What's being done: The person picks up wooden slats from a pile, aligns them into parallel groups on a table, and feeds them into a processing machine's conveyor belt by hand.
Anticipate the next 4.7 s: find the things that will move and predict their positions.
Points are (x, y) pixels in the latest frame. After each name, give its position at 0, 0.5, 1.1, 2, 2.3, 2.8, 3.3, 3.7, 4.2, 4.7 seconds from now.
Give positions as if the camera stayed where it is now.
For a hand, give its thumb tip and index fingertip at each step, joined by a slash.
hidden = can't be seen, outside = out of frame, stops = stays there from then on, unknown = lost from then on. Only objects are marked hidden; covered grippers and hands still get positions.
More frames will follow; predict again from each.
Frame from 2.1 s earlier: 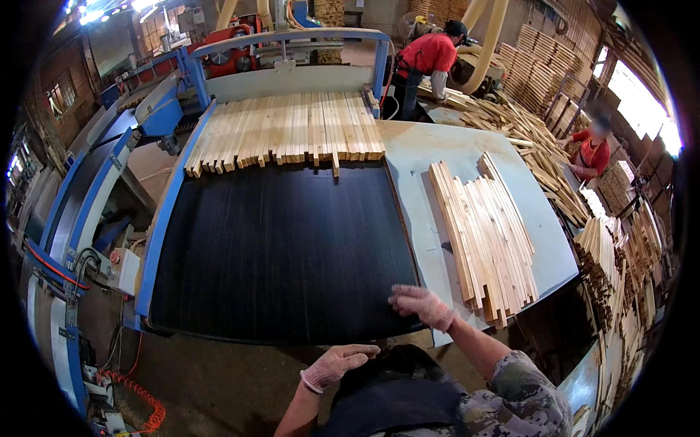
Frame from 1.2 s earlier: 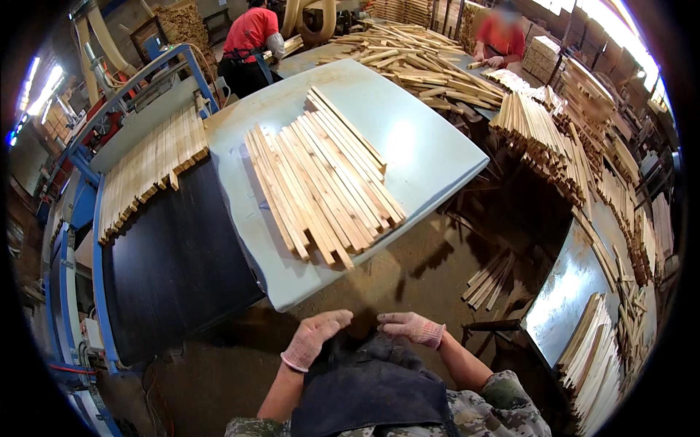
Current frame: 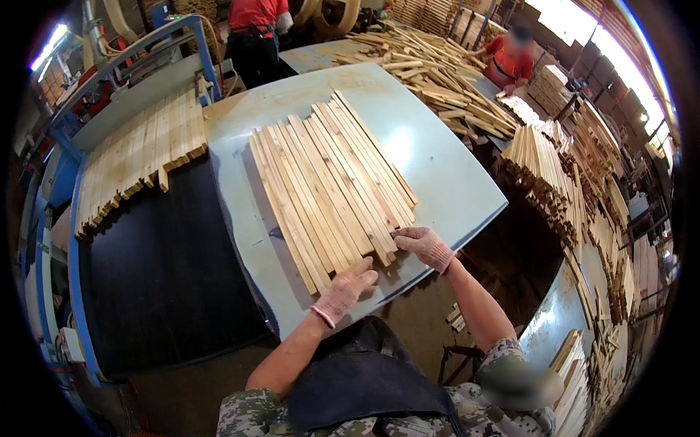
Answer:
group of aligned wooden slats: (331, 191) (333, 184) (331, 182) (304, 209) (299, 214) (301, 197) (301, 197) (301, 197) hidden hidden
left hand: (373, 275)/(372, 266) (354, 281)/(363, 283) (258, 247)/(257, 239) (277, 268)/(247, 250) (267, 265)/(243, 247) (367, 274)/(369, 256) (496, 299)/(491, 294) (515, 282)/(508, 283) (537, 223)/(531, 227) (528, 188)/(522, 193)
right hand: (396, 240)/(394, 238) (375, 265)/(366, 261) (399, 150)/(392, 157) (348, 175)/(361, 180) (373, 209)/(374, 195) (448, 294)/(440, 296) (449, 378)/(451, 378) (467, 355)/(462, 358) (507, 307)/(508, 309) (564, 206)/(565, 208)

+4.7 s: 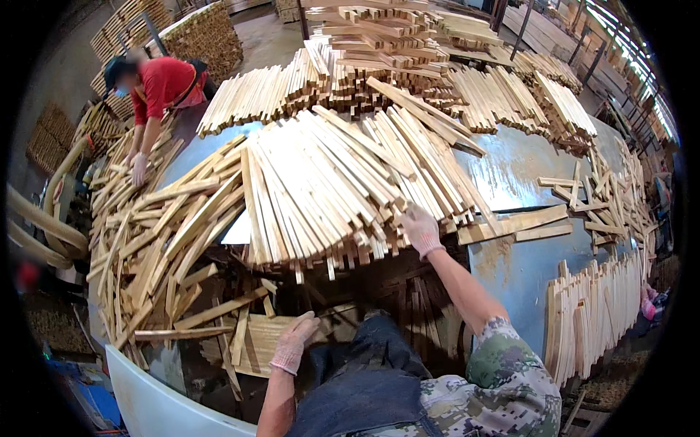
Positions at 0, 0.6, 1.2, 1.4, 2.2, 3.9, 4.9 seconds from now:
large bundle of wooden slats: (312, 186) (317, 182) (314, 182) (309, 189) (312, 189) (343, 255) (344, 248)
left hand: (312, 320)/(316, 313) (288, 242)/(279, 241) (304, 228)/(289, 226) (291, 230)/(278, 230) (278, 237)/(262, 234) (286, 285)/(300, 288) (300, 281)/(309, 274)
right hand: (406, 216)/(412, 205) (391, 177)/(390, 173) (378, 183)/(373, 182) (362, 198)/(370, 199) (370, 179)/(379, 170) (404, 255)/(409, 270) (419, 230)/(406, 235)

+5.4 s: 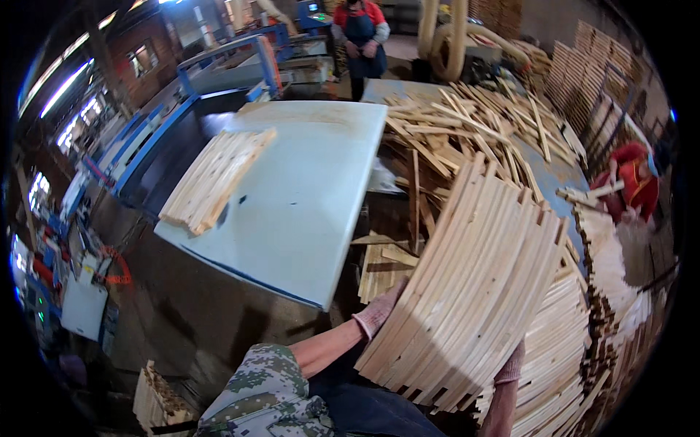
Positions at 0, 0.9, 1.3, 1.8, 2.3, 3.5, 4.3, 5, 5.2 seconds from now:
large bundle of wooden slats: (465, 284) (317, 229) (316, 221) (308, 210) (291, 204) (283, 206) (275, 202) stops
flat layer of wooden slats: hidden hidden hidden hidden hidden hidden hidden (346, 211) (372, 231)
left hand: (409, 291)/(410, 281) (255, 205)/(264, 209) (250, 201)/(250, 207) (201, 177)/(197, 169) (195, 177)/(188, 171) (226, 188)/(225, 181) (234, 191)/(237, 183) (310, 216)/(313, 200) (341, 231)/(338, 211)
right hand: (520, 331)/(506, 324) (352, 229)/(351, 232) (344, 215)/(343, 217) (322, 201)/(324, 205) (311, 199)/(313, 199) (313, 202)/(327, 201) (287, 191)/(303, 207) (384, 222)/(398, 233) (409, 241)/(421, 254)

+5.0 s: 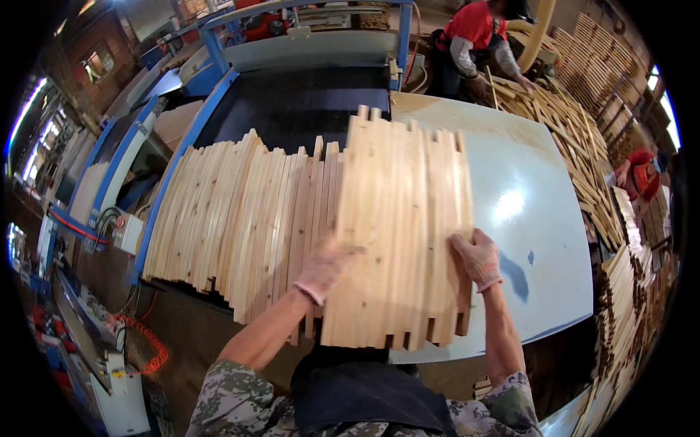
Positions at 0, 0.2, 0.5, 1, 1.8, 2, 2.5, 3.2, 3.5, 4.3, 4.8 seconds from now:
flat layer of wooden slats: (402, 232) (431, 247) (430, 248) (416, 241) (443, 250) (456, 253) (460, 243) stops
yellowish wooden slat: hidden hidden hidden hidden hidden hidden hidden hidden hidden (257, 196) (234, 226)
left hand: (363, 251)/(356, 225) (400, 257)/(387, 231) (398, 259)/(373, 259) (378, 259)/(370, 238) (378, 261)/(366, 233) (376, 262)/(363, 235) (278, 274)/(264, 252) (292, 296)/(274, 265) (290, 299)/(266, 262) (250, 261)/(255, 245) (232, 270)/(239, 261)
right hand: (454, 237)/(465, 244) (476, 250)/(486, 259) (472, 248)/(485, 259) (448, 243)/(461, 239) (407, 218)/(410, 196) (422, 223)/(424, 199) (404, 235)/(413, 208) (297, 160)/(298, 148) (279, 151)/(284, 139) (387, 243)/(408, 228) (398, 254)/(411, 233)

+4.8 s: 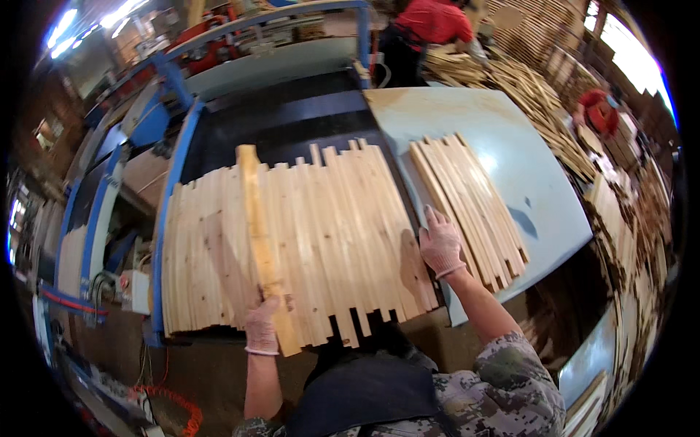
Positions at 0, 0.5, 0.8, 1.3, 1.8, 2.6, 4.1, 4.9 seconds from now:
yellowish wooden slat: (262, 249) (258, 259) (267, 261) (311, 235) (378, 243) (389, 276) outside outside
single pale wooden slat: (445, 210) (438, 216) (415, 222) hidden hidden hidden hidden hidden
left hand: (276, 295)/(277, 284) (267, 294)/(267, 283) (271, 293)/(273, 284) (313, 302)/(298, 276) (145, 286)/(119, 279) (284, 343)/(303, 340) (418, 344)/(414, 344) (474, 364)/(474, 362)
right hand: (425, 230)/(430, 209) (443, 230)/(441, 209) (415, 226)/(418, 209) (299, 260)/(308, 246) (367, 256)/(369, 254) (380, 301)/(385, 291) outside outside

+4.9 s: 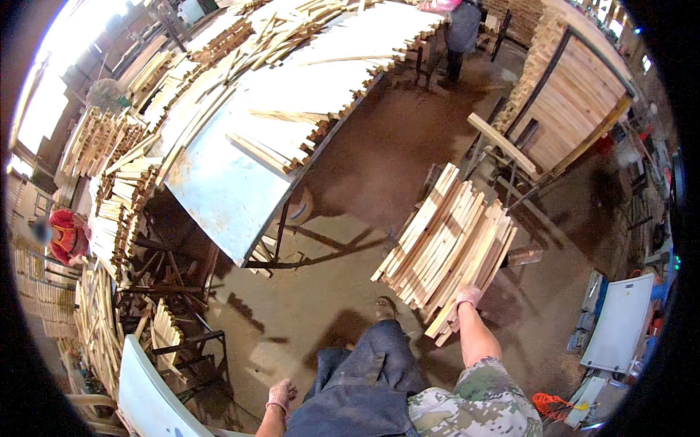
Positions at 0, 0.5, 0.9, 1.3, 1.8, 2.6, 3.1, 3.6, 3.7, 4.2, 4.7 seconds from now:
small bunch of wooden slats: (290, 116) (290, 116) (290, 116) (290, 116) (293, 114) (322, 125) (453, 249) (441, 230) (441, 231) hidden hidden
left hand: (289, 382)/(288, 385) (288, 374)/(292, 378) (278, 343)/(274, 347) (250, 289)/(247, 293) (263, 336)/(268, 343) (250, 294)/(251, 298) (242, 277)/(242, 281) (227, 324)/(227, 324) (233, 324)/(233, 323) (256, 305)/(258, 303) (272, 312)/(278, 318)
right hand: (462, 284)/(459, 290) (456, 266)/(454, 270) (451, 277)/(456, 279) (384, 226)/(389, 219) (299, 131)/(304, 107) (318, 143)/(344, 119) (438, 246)/(472, 257) (428, 229)/(458, 231) (433, 231)/(457, 235) (439, 240)/(462, 235) (423, 229)/(426, 223)

